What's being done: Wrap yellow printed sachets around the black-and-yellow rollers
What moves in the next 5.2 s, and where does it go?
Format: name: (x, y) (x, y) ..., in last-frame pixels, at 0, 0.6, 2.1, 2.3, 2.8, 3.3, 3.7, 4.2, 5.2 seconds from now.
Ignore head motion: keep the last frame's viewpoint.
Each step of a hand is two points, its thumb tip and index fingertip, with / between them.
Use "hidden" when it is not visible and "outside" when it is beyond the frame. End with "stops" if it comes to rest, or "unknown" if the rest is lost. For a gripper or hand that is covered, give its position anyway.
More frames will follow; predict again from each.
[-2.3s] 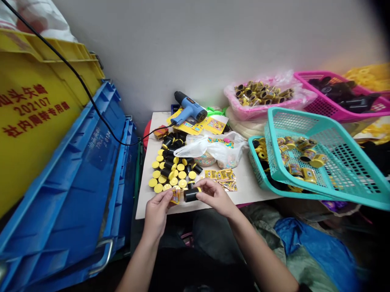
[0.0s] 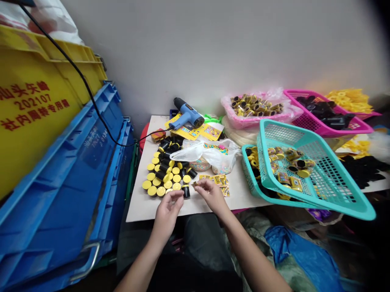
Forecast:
black roller with yellow cap: hidden hidden (183, 205) (182, 208) (206, 204) hidden hidden hidden hidden
yellow printed sachet: (193, 186) (183, 199) (175, 206) (177, 208) (204, 203) hidden hidden hidden hidden
yellow printed sachet: hidden hidden hidden hidden hidden (208, 196) (202, 185) (195, 196) (179, 200)
left hand: (184, 198)/(183, 195) (183, 198)/(178, 189) (182, 209)/(180, 201) (185, 212)/(183, 203) (194, 217)/(193, 197) (181, 204)/(184, 203) (185, 200)/(187, 198) (196, 195)/(191, 188) (177, 197)/(175, 193)
right hand: (194, 189)/(194, 187) (190, 192)/(189, 185) (186, 212)/(185, 201) (192, 202)/(182, 197) (212, 206)/(209, 194) (209, 190)/(208, 188) (204, 185)/(202, 187) (204, 186)/(203, 180) (191, 178)/(191, 173)

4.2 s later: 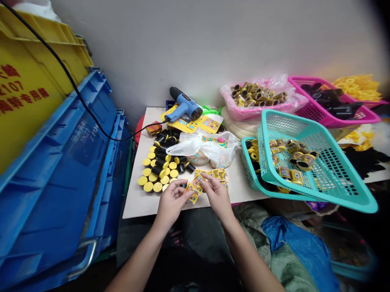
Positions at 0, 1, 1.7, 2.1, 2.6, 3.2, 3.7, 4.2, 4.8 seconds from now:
black roller with yellow cap: (190, 168) (190, 167) (190, 188) (190, 196) (181, 202) (286, 154) hidden hidden hidden
yellow printed sachet: (193, 191) (175, 195) (175, 195) (179, 198) (177, 203) (285, 153) hidden hidden hidden
yellow printed sachet: hidden hidden hidden hidden (196, 186) (196, 186) (194, 183) (190, 195) (169, 193)
left hand: (193, 190)/(188, 183) (173, 193)/(172, 188) (170, 192)/(173, 190) (176, 193)/(178, 193) (187, 209)/(185, 198) (182, 200)/(182, 186) (173, 196)/(176, 194) (187, 200)/(182, 187) (165, 192)/(167, 191)
right hand: (202, 181)/(201, 175) (189, 172)/(189, 167) (195, 188)/(195, 182) (192, 195)/(191, 191) (191, 197)/(181, 195) (267, 169)/(290, 153) (197, 182)/(201, 189) (189, 198)/(195, 187) (188, 186)/(187, 185)

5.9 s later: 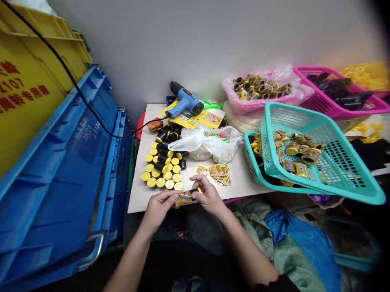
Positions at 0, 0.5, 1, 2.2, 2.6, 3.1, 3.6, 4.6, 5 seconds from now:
black roller with yellow cap: (194, 193) (189, 205) (200, 203) hidden hidden hidden hidden hidden hidden
yellow printed sachet: (184, 197) (185, 204) (195, 202) hidden hidden hidden hidden hidden hidden
yellow printed sachet: hidden hidden hidden hidden hidden hidden (209, 185) (197, 193) (185, 192)
left hand: (179, 195)/(181, 193) (193, 210)/(191, 200) (196, 204)/(190, 186) (192, 206)/(199, 198) (195, 209)/(201, 203) (193, 207)/(199, 201) (194, 182)/(197, 180) (196, 189)/(191, 184) (182, 187)/(176, 183)
right hand: (190, 194)/(191, 181) (214, 198)/(193, 174) (210, 207)/(207, 191) (191, 189)/(189, 180) (204, 179)/(202, 177) (190, 179)/(189, 179) (217, 175)/(222, 171) (199, 191)/(195, 177) (191, 187)/(187, 183)

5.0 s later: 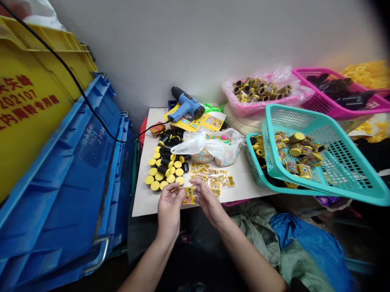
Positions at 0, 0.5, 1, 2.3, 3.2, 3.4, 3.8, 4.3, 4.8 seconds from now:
black roller with yellow cap: (180, 181) (180, 181) (179, 181) (183, 203) hidden hidden hidden hidden hidden
yellow printed sachet: (188, 195) (188, 203) (170, 194) (179, 204) hidden hidden hidden hidden hidden
yellow printed sachet: hidden hidden hidden hidden hidden (199, 181) (198, 192) (189, 189) (171, 188)
left hand: (186, 190)/(179, 187) (188, 205)/(177, 190) (165, 194)/(166, 192) (189, 205)/(187, 197) (183, 199)/(185, 198) (186, 201)/(187, 199) (188, 199)/(187, 192) (189, 193)/(181, 184) (172, 187)/(167, 179)
right hand: (194, 190)/(191, 186) (190, 196)/(191, 191) (185, 184)/(177, 180) (193, 195)/(182, 193) (246, 165)/(252, 156) (200, 181)/(203, 180) (200, 194)/(196, 181) (190, 186)/(195, 195) (182, 196)/(181, 185)

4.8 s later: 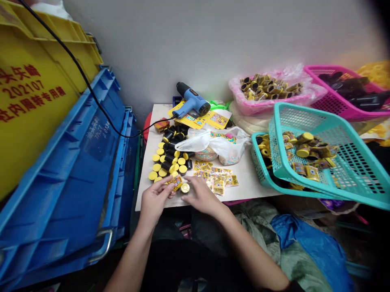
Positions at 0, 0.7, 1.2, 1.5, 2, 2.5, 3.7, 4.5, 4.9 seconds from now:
black roller with yellow cap: (185, 188) (194, 191) (195, 190) (194, 190) (184, 195) (185, 197) hidden hidden hidden
yellow printed sachet: (175, 184) (180, 191) (184, 191) (184, 191) (179, 197) (182, 197) hidden hidden hidden
yellow printed sachet: hidden hidden hidden hidden hidden hidden (200, 178) (186, 189) (162, 185)
left hand: (175, 183)/(171, 176) (176, 189)/(177, 188) (182, 194)/(181, 191) (180, 193)/(180, 191) (188, 201)/(188, 191) (192, 202)/(191, 192) (182, 185)/(184, 184) (183, 185)/(178, 178) (166, 184)/(161, 182)
right hand: (185, 193)/(184, 182) (198, 184)/(196, 186) (198, 185)/(198, 186) (195, 185)/(197, 188) (191, 193)/(190, 190) (195, 190)/(183, 187) (203, 174)/(204, 172) (190, 188)/(190, 176) (200, 174)/(201, 169)

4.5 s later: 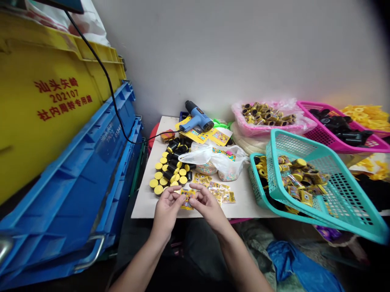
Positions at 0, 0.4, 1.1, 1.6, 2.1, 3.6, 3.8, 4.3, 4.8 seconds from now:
black roller with yellow cap: hidden hidden (186, 189) (183, 200) (180, 204) hidden hidden hidden hidden
yellow printed sachet: (187, 200) (164, 193) (163, 196) (171, 201) (176, 204) hidden hidden hidden hidden
yellow printed sachet: hidden hidden hidden hidden hidden (198, 190) (196, 192) (181, 204) (154, 194)
left hand: (185, 195)/(180, 188) (168, 192)/(163, 190) (161, 194)/(161, 193) (172, 198)/(172, 196) (184, 211)/(181, 199) (182, 203)/(183, 203) (184, 194)/(185, 191) (181, 199)/(176, 189) (151, 194)/(153, 193)
right hand: (191, 198)/(191, 187) (200, 186)/(202, 181) (187, 194)/(189, 188) (186, 205)/(186, 195) (189, 205)/(183, 197) (202, 184)/(201, 186) (200, 195)/(194, 192) (184, 193)/(183, 187) (173, 186)/(173, 176)

